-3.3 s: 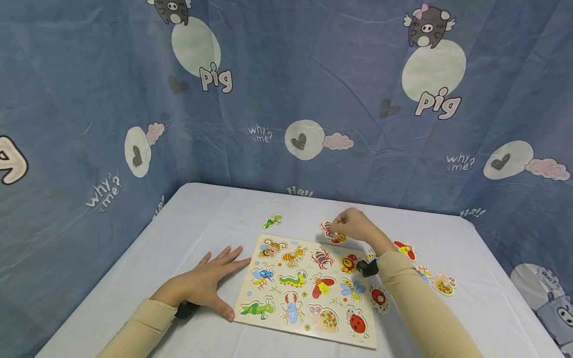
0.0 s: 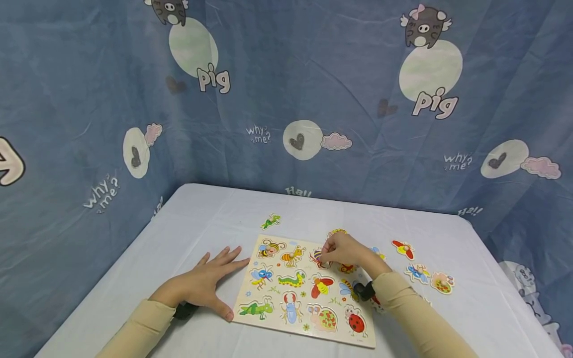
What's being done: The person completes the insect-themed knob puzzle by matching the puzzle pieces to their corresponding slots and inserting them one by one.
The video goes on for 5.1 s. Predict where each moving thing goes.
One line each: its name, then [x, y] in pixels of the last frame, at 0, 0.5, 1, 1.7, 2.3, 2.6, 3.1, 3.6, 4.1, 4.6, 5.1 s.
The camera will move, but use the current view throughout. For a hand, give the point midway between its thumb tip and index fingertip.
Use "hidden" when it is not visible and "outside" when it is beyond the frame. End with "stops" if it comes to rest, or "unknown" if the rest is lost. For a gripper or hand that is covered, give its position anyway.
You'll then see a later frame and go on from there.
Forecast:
right hand: [313, 259] [313, 258] [315, 256] [326, 244] [354, 245] [370, 253] [400, 267] [431, 267] [431, 270] [429, 268] [406, 253]

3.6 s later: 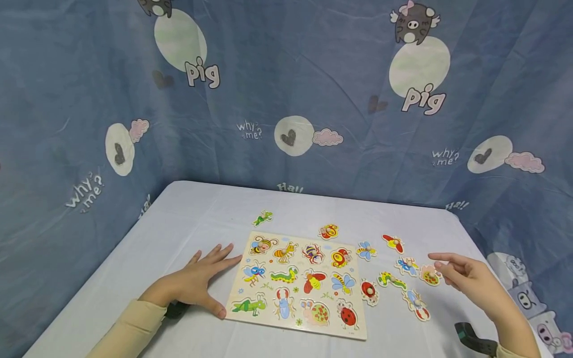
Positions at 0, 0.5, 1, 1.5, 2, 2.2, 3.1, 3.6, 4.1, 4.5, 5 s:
right hand: [420, 260] [420, 263] [418, 261] [397, 248] [370, 238] [361, 234] [326, 228] [320, 229] stops

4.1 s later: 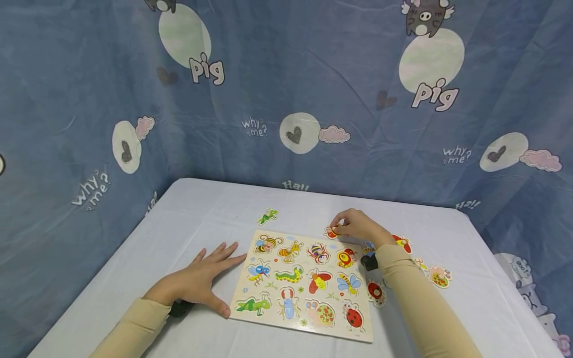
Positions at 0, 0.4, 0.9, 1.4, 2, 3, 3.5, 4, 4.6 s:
yellow and red round bug puzzle piece: [334, 232] [334, 231] [333, 231] [339, 229] [342, 230] [344, 231] [350, 236] [352, 240] [353, 245]
right hand: [324, 228] [325, 230] [325, 229] [330, 228] [333, 229] [337, 229] [343, 233] [346, 238] [347, 243]

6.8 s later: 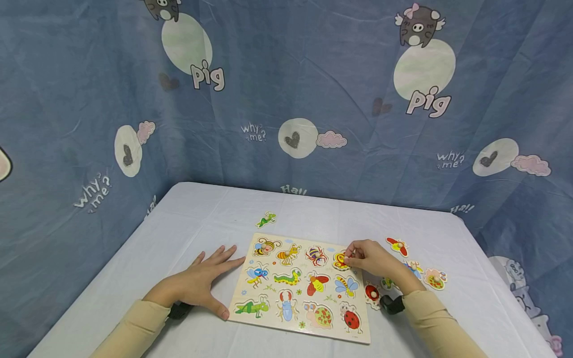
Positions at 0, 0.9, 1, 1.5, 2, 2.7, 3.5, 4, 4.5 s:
right hand: [336, 260] [335, 260] [335, 260] [334, 259] [341, 256] [374, 250] [397, 258] [401, 261] [401, 266]

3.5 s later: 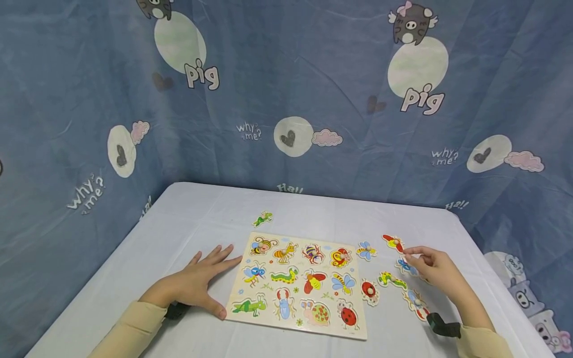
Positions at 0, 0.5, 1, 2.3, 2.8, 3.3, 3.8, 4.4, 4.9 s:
blue mosquito puzzle piece: [406, 266] [406, 266] [405, 265] [406, 267] [406, 267] [404, 264] [399, 260] [383, 255] [366, 246]
right hand: [393, 255] [397, 258] [398, 263] [399, 266] [399, 265] [399, 264] [394, 261] [376, 256] [360, 248]

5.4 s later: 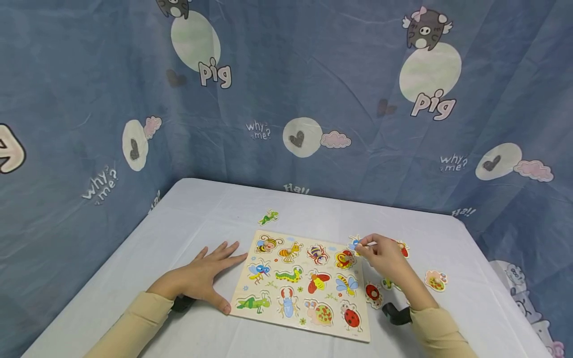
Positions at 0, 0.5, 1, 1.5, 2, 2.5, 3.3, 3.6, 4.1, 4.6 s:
blue mosquito puzzle piece: [356, 246] [338, 247] [315, 250] [296, 254] [284, 260] [274, 266] [258, 272] stops
right hand: [349, 246] [331, 246] [308, 250] [289, 254] [273, 258] [263, 265] [252, 273] stops

